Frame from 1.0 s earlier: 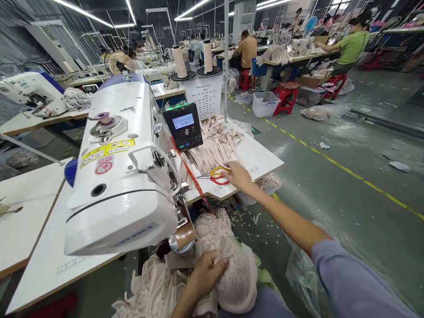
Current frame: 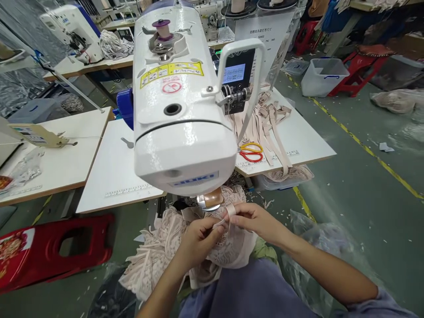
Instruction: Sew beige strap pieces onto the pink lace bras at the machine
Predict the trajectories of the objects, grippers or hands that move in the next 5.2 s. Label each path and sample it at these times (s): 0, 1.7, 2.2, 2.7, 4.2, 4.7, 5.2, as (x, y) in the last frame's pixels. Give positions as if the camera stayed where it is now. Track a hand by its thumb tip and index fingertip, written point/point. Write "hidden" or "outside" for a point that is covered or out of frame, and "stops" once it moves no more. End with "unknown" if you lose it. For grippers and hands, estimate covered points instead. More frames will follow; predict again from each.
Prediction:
pink lace bra: (231, 245) (226, 235) (226, 237) (228, 224) (229, 211) (234, 214) (231, 214)
left hand: (225, 224)/(223, 238) (214, 204)/(221, 200) (212, 205)/(219, 198) (210, 206)/(217, 201) (226, 213)/(219, 196) (221, 212)/(221, 193) (217, 214)/(216, 197)

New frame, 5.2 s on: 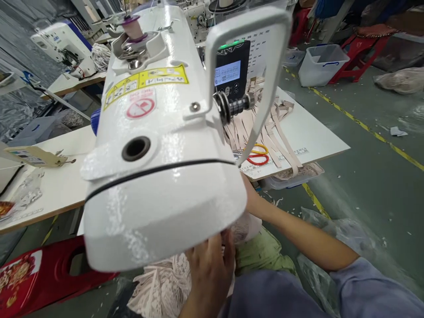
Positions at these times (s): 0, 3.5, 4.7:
pink lace bra: (241, 231) hidden (227, 255)

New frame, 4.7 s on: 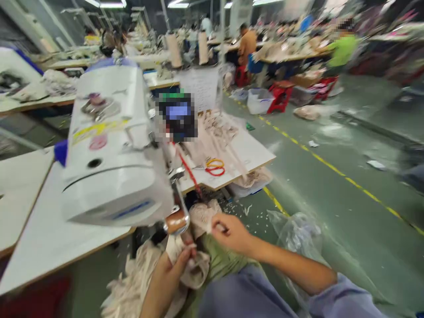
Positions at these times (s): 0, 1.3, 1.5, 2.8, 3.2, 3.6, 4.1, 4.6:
pink lace bra: (189, 261) (193, 240) (186, 261) (186, 255) (185, 256) (178, 264) (180, 260) (163, 251)
beige strap piece: hidden hidden hidden (202, 237) (202, 238) (192, 231) (187, 229) (183, 223)
left hand: (189, 247)/(186, 248) (230, 239)/(208, 255) unknown
right hand: (201, 250)/(200, 250) (198, 262)/(195, 254) (196, 267)/(192, 264) (197, 248)/(198, 249) (194, 246)/(196, 249) (188, 240)/(185, 241) (185, 239)/(182, 243) (182, 223)/(189, 218)

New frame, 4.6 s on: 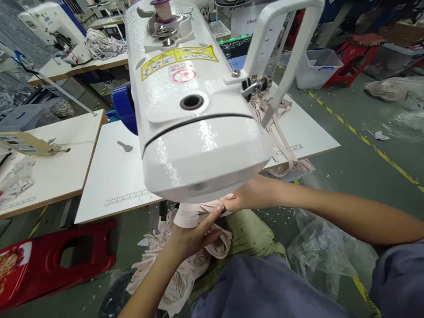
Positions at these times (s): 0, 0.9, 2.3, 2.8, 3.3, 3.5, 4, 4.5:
pink lace bra: (205, 224) (204, 220) (221, 231) (217, 227) (213, 222) (211, 221) (217, 218) (212, 222)
beige strap piece: (225, 201) (232, 201) hidden hidden hidden hidden hidden (230, 223)
left hand: (218, 225)/(221, 206) (222, 224)/(221, 200) (224, 218)/(217, 197) (226, 219)/(221, 197) (224, 219)/(213, 195) (225, 220)/(216, 195) (240, 231)/(226, 213) (236, 231)/(233, 245)
right hand: (226, 202)/(237, 200) (228, 199)/(223, 201) unknown

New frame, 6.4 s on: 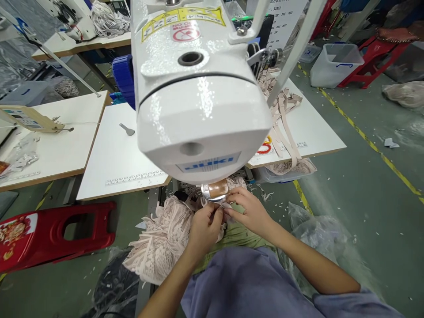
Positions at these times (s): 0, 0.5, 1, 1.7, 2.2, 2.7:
pink lace bra: (219, 223) (220, 223) (218, 221) (211, 229) (212, 228) (207, 228)
beige strap piece: (226, 206) hidden hidden (207, 205) (209, 204) (206, 208)
red and yellow scissors: (264, 146) (267, 135) (304, 204) (239, 226) (238, 226) (241, 232)
left hand: (222, 207)/(225, 215) (213, 206)/(209, 218) (245, 184)/(245, 192) (216, 207)/(217, 216) (215, 207)/(217, 217) (211, 206)/(210, 218)
right hand: (225, 207)/(224, 206) (252, 143)/(248, 141) (272, 195)/(265, 191) (247, 225)/(238, 215) (248, 226)/(238, 217) (249, 235)/(241, 220)

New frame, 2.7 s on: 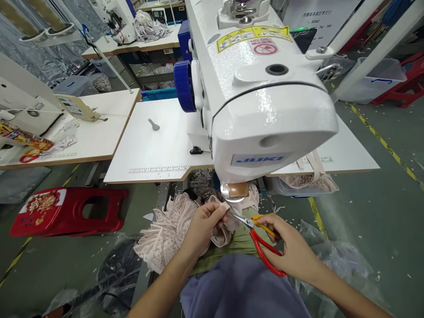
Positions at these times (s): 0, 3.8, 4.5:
pink lace bra: (223, 226) (217, 207) (222, 204)
red and yellow scissors: (259, 235) (290, 146) (290, 146)
left hand: (229, 205)/(225, 217) (230, 214)/(229, 188) (236, 211)/(234, 187)
right hand: (262, 242)/(255, 225) (237, 164)/(232, 161) (249, 168)/(245, 167)

